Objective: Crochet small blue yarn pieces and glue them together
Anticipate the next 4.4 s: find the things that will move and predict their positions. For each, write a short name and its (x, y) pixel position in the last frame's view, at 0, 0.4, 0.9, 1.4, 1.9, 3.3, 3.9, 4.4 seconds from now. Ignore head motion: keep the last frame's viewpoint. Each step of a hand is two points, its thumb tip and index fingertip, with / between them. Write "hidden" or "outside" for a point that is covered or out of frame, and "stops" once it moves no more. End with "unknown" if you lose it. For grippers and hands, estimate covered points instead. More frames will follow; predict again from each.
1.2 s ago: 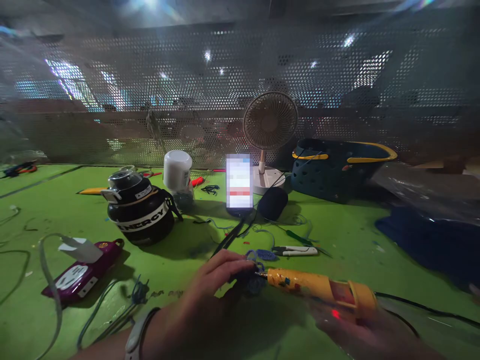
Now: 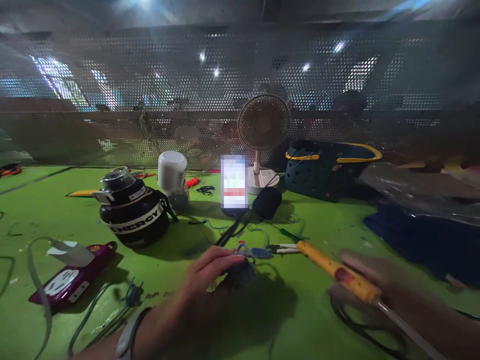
larger blue crocheted piece: (240, 268) (234, 256) (232, 254) (234, 256) (237, 261) (241, 270) (243, 277) (247, 279)
small blue crocheted piece: (260, 253) (260, 253) (258, 247) (271, 236) (263, 250) (244, 266) (249, 268) (259, 280)
left hand: (233, 275)/(245, 262) (223, 260)/(237, 245) (220, 259)/(236, 243) (228, 259)/(237, 244) (233, 266)/(242, 250) (238, 282)/(247, 260) (239, 288)/(251, 267) (246, 303)/(259, 277)

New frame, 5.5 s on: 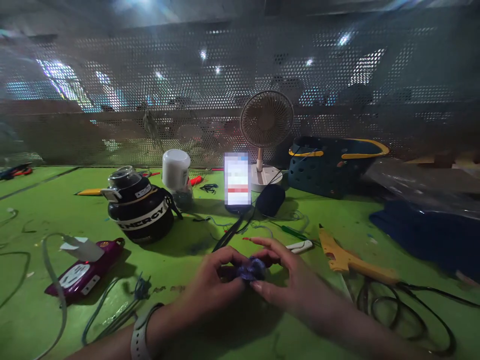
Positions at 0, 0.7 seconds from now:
larger blue crocheted piece: (249, 271) (256, 250)
small blue crocheted piece: (258, 267) (270, 245)
left hand: (255, 276)/(252, 275) (253, 261)/(252, 239)
right hand: (256, 285)/(251, 242) (267, 253)/(262, 234)

